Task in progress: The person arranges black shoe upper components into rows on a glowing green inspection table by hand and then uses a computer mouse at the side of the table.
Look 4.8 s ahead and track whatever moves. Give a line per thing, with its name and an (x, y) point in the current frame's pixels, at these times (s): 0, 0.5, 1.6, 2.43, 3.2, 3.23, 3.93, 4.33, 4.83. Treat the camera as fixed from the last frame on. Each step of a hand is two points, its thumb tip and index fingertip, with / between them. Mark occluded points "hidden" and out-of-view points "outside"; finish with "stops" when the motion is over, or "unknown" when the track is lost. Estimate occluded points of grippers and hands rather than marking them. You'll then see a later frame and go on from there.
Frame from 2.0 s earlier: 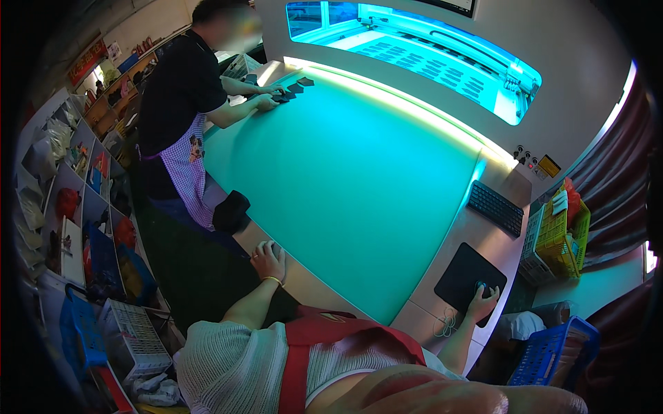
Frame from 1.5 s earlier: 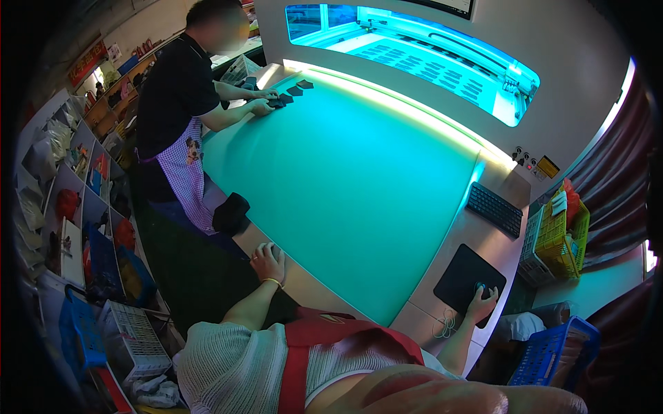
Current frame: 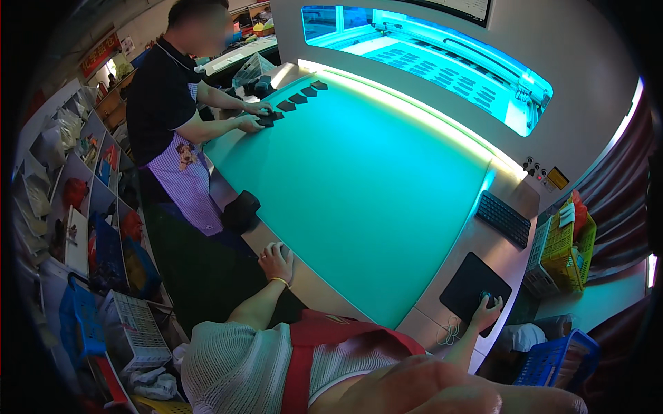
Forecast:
stack of black shoe upper pieces: (240, 211) (240, 211) (264, 223) (339, 205) (404, 150) (401, 149) (384, 172) (349, 202) (326, 224)
left hand: (290, 252)/(279, 243) (290, 253)/(279, 245) (259, 232)/(251, 217) (331, 207)/(342, 190) (397, 142)/(406, 131) (396, 143)/(406, 132) (377, 182)/(393, 153) (342, 216)/(358, 180) (322, 222)/(335, 207)
right hand: (488, 295)/(500, 295) (488, 297)/(502, 296) (292, 213)/(296, 210) (344, 192)/(351, 193) (411, 135)/(414, 136) (410, 136)/(411, 139) (392, 160)/(398, 157) (357, 193)/(363, 185) (327, 217)/(341, 210)

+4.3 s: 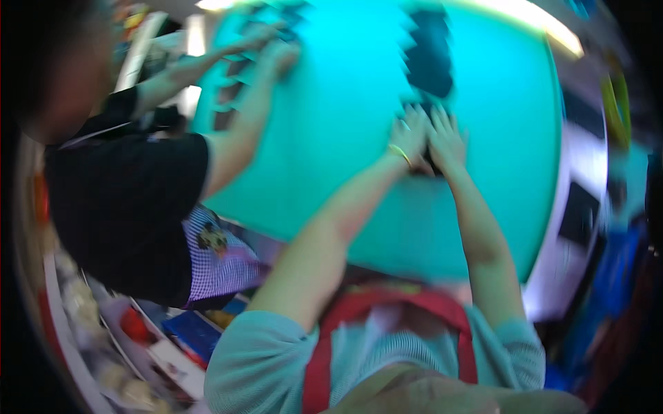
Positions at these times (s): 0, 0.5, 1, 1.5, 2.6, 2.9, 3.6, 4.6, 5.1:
stack of black shoe upper pieces: (425, 145) (418, 196) (402, 228) (474, 40) (470, 229) (507, 169) (521, 124) hidden hidden
black shoe upper piece: hidden hidden (428, 180) (428, 180) (428, 180) (428, 180) (428, 180) (420, 197) (417, 210)
black shoe upper piece: hidden (432, 148) (432, 148) (432, 148) (432, 148) (432, 148) (432, 148) (432, 148) (428, 166)
black shoe upper piece: hidden hidden hidden hidden hidden (483, 218) (477, 220) (469, 231) (470, 238)
black shoe upper piece: hidden hidden hidden hidden (478, 190) (484, 196) (477, 202) (479, 192) (469, 206)
left hand: (428, 171)/(423, 111) (412, 195)/(421, 170) (403, 227)/(402, 216) (475, 47)/(466, 20) (469, 236)/(473, 230) (483, 216)/(488, 180) (474, 220)/(478, 188) (417, 210)/(418, 200) (432, 177)/(428, 163)
right hand: (432, 132)/(432, 113) (420, 191)/(432, 172) (410, 222)/(415, 220) (479, 27)/(484, 28) (475, 237)/(477, 234) (518, 146)/(516, 156) (524, 108)/(536, 95) (450, 255)/(461, 229) (464, 207)/(471, 184)

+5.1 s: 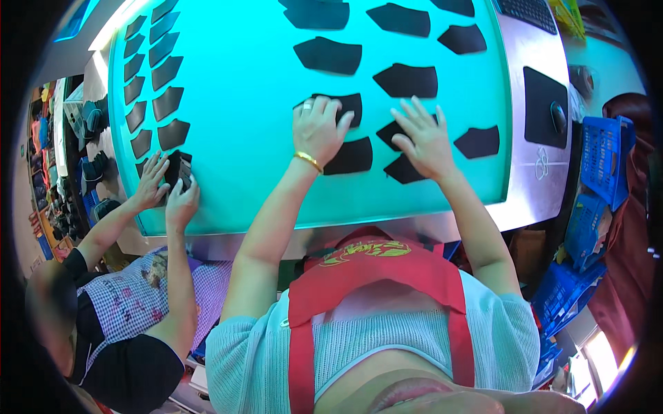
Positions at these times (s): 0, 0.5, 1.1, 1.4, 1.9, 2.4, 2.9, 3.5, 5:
black shoe upper piece: (328, 55) (337, 70) (325, 69) stops
black shoe upper piece: (400, 19) (400, 19) (400, 19) (393, 25) (402, 38) (402, 38) (402, 38) (402, 38) hidden
black shoe upper piece: outside outside outside outside (373, 0) outside outside outside hidden
left hand: (348, 118)/(338, 105) (349, 69)/(341, 62) (330, 25)/(325, 21) outside outside outside (363, 70)/(364, 62) (402, 102)/(408, 95) (346, 167)/(341, 150)
right hand: (394, 138)/(395, 111) (332, 17)/outside (473, 58)/(474, 49) (397, 37)/(396, 19) (372, 21)/(377, 1) outside outside (458, 13)/(452, 5) (401, 196)/(409, 166)

